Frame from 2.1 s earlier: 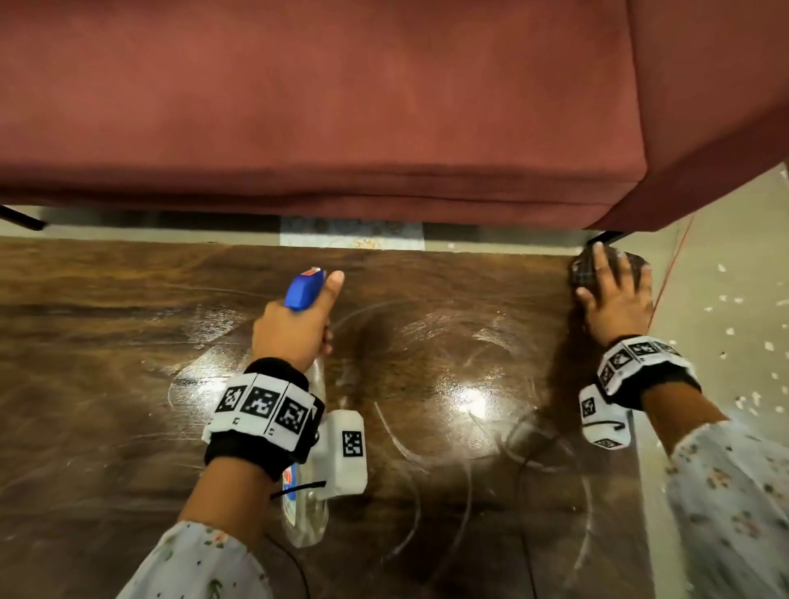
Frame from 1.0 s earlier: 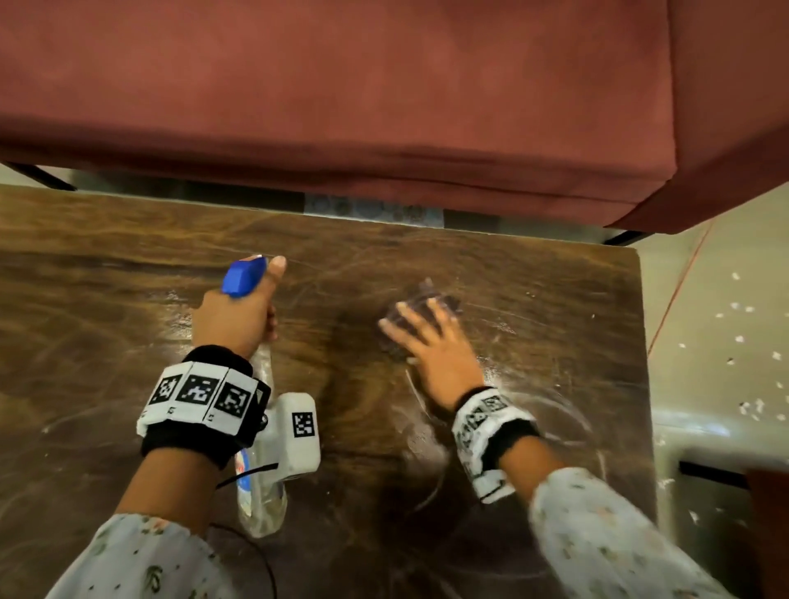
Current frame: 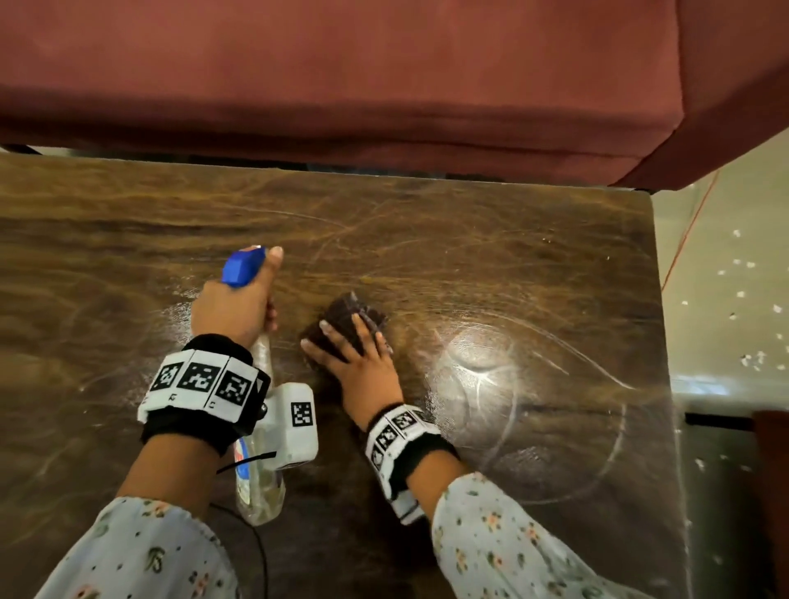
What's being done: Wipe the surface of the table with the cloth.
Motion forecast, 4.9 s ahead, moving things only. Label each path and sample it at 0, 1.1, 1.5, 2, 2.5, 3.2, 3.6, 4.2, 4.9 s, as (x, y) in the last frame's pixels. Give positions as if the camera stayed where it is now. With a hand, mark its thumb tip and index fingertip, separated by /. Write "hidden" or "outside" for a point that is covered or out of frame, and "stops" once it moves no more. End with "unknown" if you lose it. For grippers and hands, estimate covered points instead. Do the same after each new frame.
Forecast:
clear spray bottle with blue nozzle: (261, 358) (204, 364) (211, 350) (307, 339) (308, 355) (356, 369) (384, 393) (214, 491) (302, 508)
dark brown checked cloth: (345, 330) (349, 238) (343, 398) (618, 288) (587, 367) (610, 314) (653, 427) (365, 365) (628, 505)
left hand: (275, 245)/(272, 293) (206, 253)/(210, 298) (209, 235)/(217, 287) (320, 223)/(314, 276) (322, 240)/(314, 280) (381, 249)/(367, 295) (409, 277)/(402, 321) (224, 369)/(230, 411) (330, 392)/(326, 431)
right hand: (352, 375)/(306, 337) (318, 269)/(326, 218) (341, 494)/(318, 474) (609, 344)/(599, 288) (546, 360)/(585, 337) (600, 347)/(586, 302) (627, 460)/(633, 417) (319, 401)/(318, 362) (590, 502)/(613, 474)

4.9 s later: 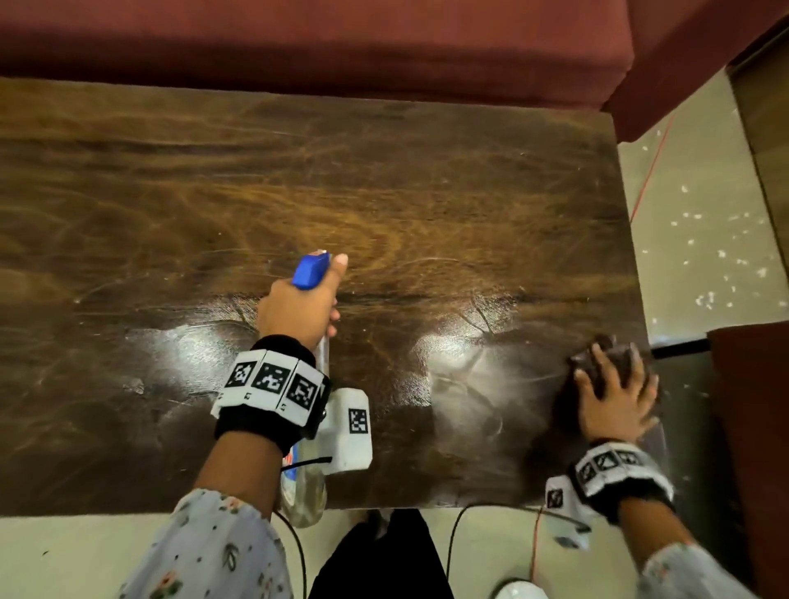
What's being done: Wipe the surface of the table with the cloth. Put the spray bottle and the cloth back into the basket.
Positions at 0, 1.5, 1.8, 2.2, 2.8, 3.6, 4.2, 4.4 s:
clear spray bottle with blue nozzle: (320, 359) (371, 448) (314, 482) (361, 481) (286, 497) (350, 512) outside outside
dark brown checked cloth: (609, 372) (585, 415) (419, 394) (609, 444) (408, 473) (679, 510) (573, 514) (438, 502)
left hand: (343, 246)/(338, 294) (404, 334)/(388, 371) (344, 366)/(333, 392) (395, 372)/(379, 396) (307, 381)/(301, 421) (381, 385)/(368, 424) outside outside
right hand: (576, 375)/(594, 351) (546, 416)/(560, 388) (379, 423)/(371, 390) (582, 457)/(574, 420) (362, 517)/(362, 462) (701, 567)/(664, 491) (575, 552)/(562, 473) (441, 544)/(437, 453)

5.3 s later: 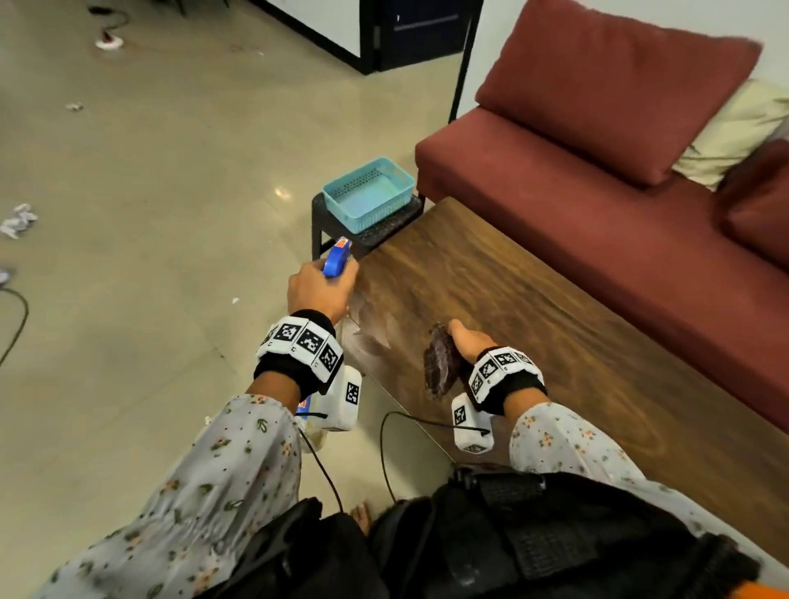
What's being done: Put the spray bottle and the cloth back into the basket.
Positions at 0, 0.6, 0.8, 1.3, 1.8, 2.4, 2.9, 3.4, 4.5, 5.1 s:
clear spray bottle with blue nozzle: (323, 311) (272, 186) (269, 152) (309, 95) (349, 97) (370, 136) (373, 142) (370, 143) (375, 163) (374, 169)
dark brown checked cloth: (440, 361) (382, 250) (374, 227) (382, 194) (396, 176) (407, 189) (406, 195) (404, 193) (400, 194) (398, 192)
left hand: (358, 254)/(356, 279) (301, 139)/(297, 163) (296, 108)/(292, 131) (324, 71)/(319, 86) (365, 81)/(357, 84) (386, 120)/(383, 123) (388, 129)/(386, 129) (387, 131)/(385, 129) (376, 161)/(384, 155) (359, 181)/(356, 173)
right hand: (447, 321)/(457, 343) (368, 220)/(391, 242) (366, 203)/(374, 220) (384, 175)/(392, 204) (410, 165)/(402, 186) (412, 184)/(408, 205) (404, 191)/(404, 212) (392, 187)/(403, 206) (391, 192)/(410, 202) (384, 198)/(396, 207)

